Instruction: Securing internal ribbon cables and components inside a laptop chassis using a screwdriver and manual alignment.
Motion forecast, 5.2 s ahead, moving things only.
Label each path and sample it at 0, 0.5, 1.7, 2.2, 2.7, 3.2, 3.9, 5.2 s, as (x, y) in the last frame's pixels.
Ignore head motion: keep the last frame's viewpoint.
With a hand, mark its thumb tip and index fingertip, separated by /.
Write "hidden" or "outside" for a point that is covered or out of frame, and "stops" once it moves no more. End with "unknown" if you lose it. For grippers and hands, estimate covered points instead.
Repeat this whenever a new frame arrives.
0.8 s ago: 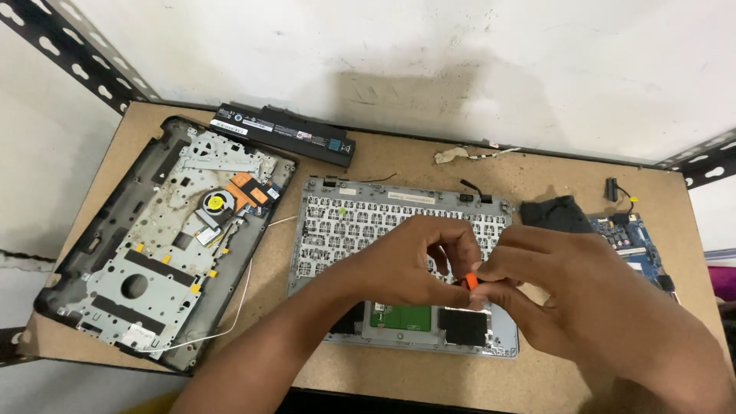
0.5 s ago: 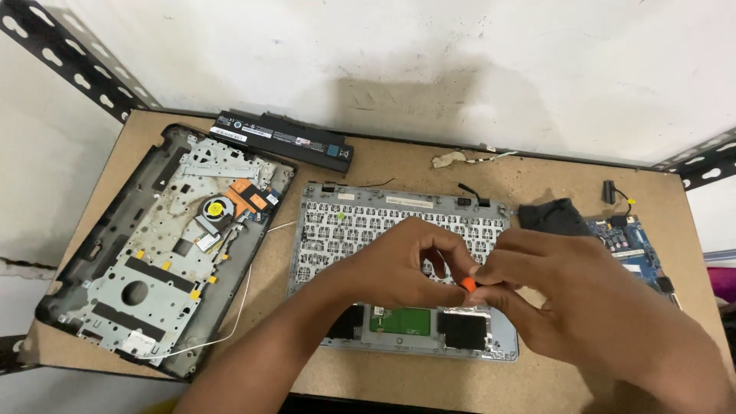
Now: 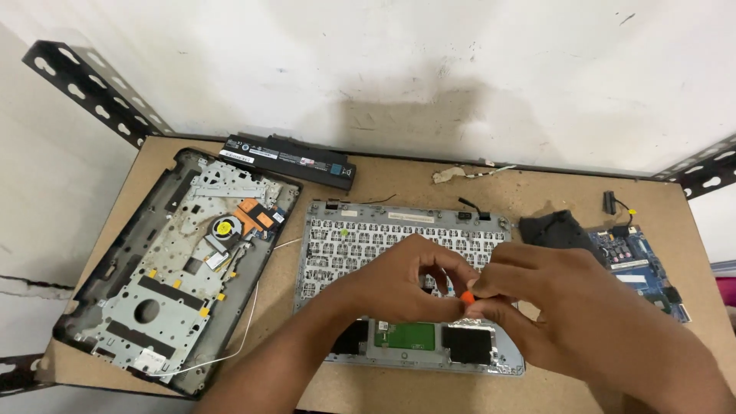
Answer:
left hand: (471, 309)/(483, 301) (477, 321)/(468, 300) (471, 313)/(476, 300) (468, 314)/(472, 303) (474, 318)/(471, 304) (470, 318)/(463, 302) (481, 328)/(461, 305) (473, 311)/(485, 303)
right hand: (473, 307)/(476, 306) (468, 312)/(474, 321) (470, 311)/(471, 313) (471, 310)/(461, 304) (468, 311)/(459, 303) (472, 314)/(466, 313) (478, 310)/(482, 310) (464, 303)/(476, 290)

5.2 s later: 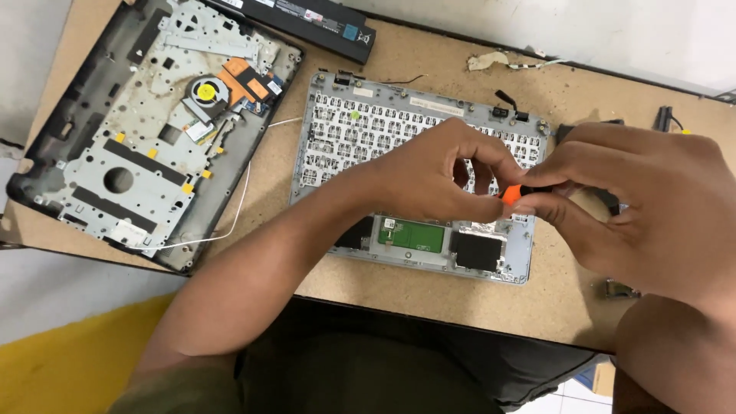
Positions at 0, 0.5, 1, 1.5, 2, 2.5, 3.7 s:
orange and black screwdriver: (512, 194) (511, 194) (510, 201) (520, 197) (617, 162) (596, 166) (584, 170)
left hand: (513, 211)/(527, 205) (518, 214)/(520, 203) (519, 227)/(506, 200) (510, 210)/(538, 190) (515, 203)/(522, 172) (506, 223)/(511, 199) (500, 211)/(505, 215)
right hand: (507, 200)/(522, 188) (507, 210)/(525, 181) (502, 219)/(521, 194) (520, 211)/(532, 185) (683, 166)/(677, 147) (667, 132)/(656, 122) (634, 139)/(635, 128)

